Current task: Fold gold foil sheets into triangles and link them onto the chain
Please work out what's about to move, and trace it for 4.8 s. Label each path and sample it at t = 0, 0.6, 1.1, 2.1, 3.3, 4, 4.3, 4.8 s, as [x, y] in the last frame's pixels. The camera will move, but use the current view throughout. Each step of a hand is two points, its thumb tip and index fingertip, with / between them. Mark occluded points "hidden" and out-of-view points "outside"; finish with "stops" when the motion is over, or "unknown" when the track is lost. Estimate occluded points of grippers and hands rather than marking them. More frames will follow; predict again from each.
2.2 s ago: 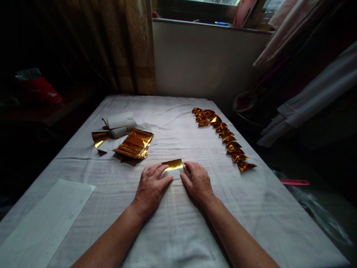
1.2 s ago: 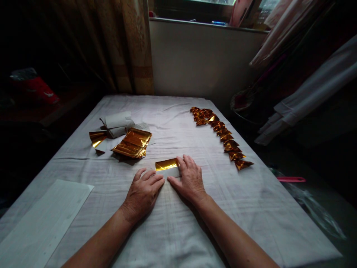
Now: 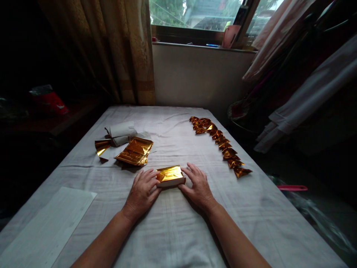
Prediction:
gold foil sheet with white backing: [170, 177] [171, 167] [173, 153] [172, 152] [174, 154] stops
left hand: [159, 187]/[160, 186] [160, 163]/[158, 152] [175, 167]/[175, 155] [174, 161]/[174, 157] [168, 157]/[171, 154] [181, 169]/[181, 158] [181, 169]/[181, 158] [172, 167]/[175, 161]
right hand: [182, 184]/[180, 169] [183, 163]/[179, 166] [180, 149]/[179, 153] [180, 161]/[178, 157] [182, 155]/[186, 159] [182, 154]/[186, 155] [180, 157]/[182, 147] [182, 158]/[182, 148]

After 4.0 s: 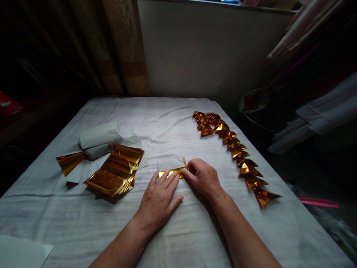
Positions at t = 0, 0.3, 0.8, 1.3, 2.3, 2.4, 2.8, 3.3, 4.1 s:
gold foil sheet with white backing: [172, 169] [173, 169] [173, 170] [172, 171] [171, 174] [172, 178] [172, 185] stops
left hand: [182, 195]/[181, 176] [182, 195]/[182, 176] [168, 193]/[173, 181] [160, 194]/[166, 182] [160, 195]/[167, 186] [163, 199]/[168, 193] [165, 203]/[167, 195] [167, 199]/[166, 193] [160, 194]/[163, 189]
right hand: [183, 169]/[188, 170] [181, 172]/[183, 158] [183, 173]/[183, 158] [182, 171]/[181, 156] [179, 190]/[180, 171] [178, 194]/[179, 174] [175, 204]/[170, 195] [172, 197]/[169, 195] [174, 189]/[174, 190]

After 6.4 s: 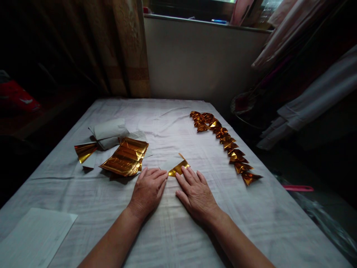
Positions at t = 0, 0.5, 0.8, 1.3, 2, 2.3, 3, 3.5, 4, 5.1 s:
gold foil sheet with white backing: [174, 167] [175, 167] [174, 169] [172, 171] [172, 171] stops
left hand: [166, 180]/[170, 175] [166, 180]/[169, 173] [167, 181]/[167, 173] [170, 183]/[174, 177] [175, 191]/[178, 178] [176, 192]/[179, 175] [176, 192]/[179, 180] [176, 192]/[178, 180] [175, 191]/[179, 180] [164, 180]/[166, 174]
right hand: [178, 189]/[175, 175] [186, 174]/[184, 160] [188, 176]/[184, 165] [182, 178]/[177, 174] [183, 173]/[181, 173] [181, 171]/[182, 173] [183, 169]/[182, 170] [176, 171]/[181, 170] [182, 173]/[178, 173] [173, 181]/[175, 175]

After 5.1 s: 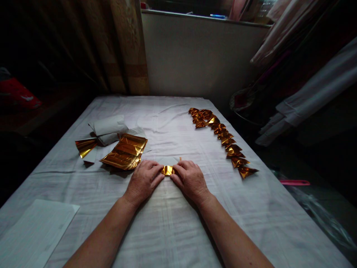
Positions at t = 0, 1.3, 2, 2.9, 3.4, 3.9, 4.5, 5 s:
left hand: [163, 174]/[164, 168] [162, 171]/[162, 169] [161, 170]/[161, 167] [161, 170]/[162, 170] [176, 182]/[178, 169] [167, 189]/[165, 171] [165, 175]/[164, 167] [163, 176]/[164, 171]
right hand: [171, 175]/[173, 169] [179, 166]/[180, 170] [178, 165]/[181, 170] [168, 183]/[169, 166] [175, 182]/[177, 165] [176, 182]/[177, 165] [175, 182]/[175, 167] [176, 182]/[172, 169]

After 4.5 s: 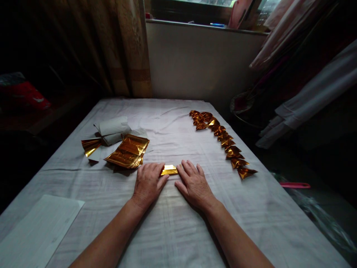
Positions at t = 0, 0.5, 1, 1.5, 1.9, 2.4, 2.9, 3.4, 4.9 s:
gold foil sheet with white backing: [169, 170] [169, 172] [173, 175] [172, 172] [172, 174] [171, 177] [168, 176] [169, 176] [170, 172]
left hand: [166, 174]/[166, 166] [164, 175]/[165, 170] [170, 179]/[175, 172] [168, 178]/[173, 179] [164, 179]/[170, 183] [163, 181]/[167, 184] [165, 182]/[165, 177] [170, 185]/[165, 187] [165, 182]/[168, 184]
right hand: [176, 181]/[176, 166] [177, 181]/[173, 168] [177, 179]/[171, 176] [190, 178]/[179, 169] [183, 177]/[177, 175] [176, 185]/[172, 181] [175, 183]/[173, 182] [174, 181]/[173, 180] [177, 164]/[177, 167]

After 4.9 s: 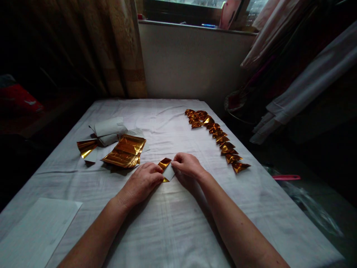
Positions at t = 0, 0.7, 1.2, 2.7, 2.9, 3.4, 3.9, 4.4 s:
left hand: [162, 180]/[165, 182] [169, 186]/[171, 186] [174, 195]/[174, 178] [167, 188]/[172, 184] [161, 181]/[166, 175] [159, 172]/[159, 171] [160, 176]/[163, 171] [164, 174]/[163, 172]
right hand: [173, 162]/[174, 164] [187, 177]/[177, 172] [181, 177]/[178, 176] [177, 178]/[175, 175] [176, 180]/[175, 175] [171, 182]/[175, 177] [173, 179]/[175, 178] [174, 176]/[174, 175]

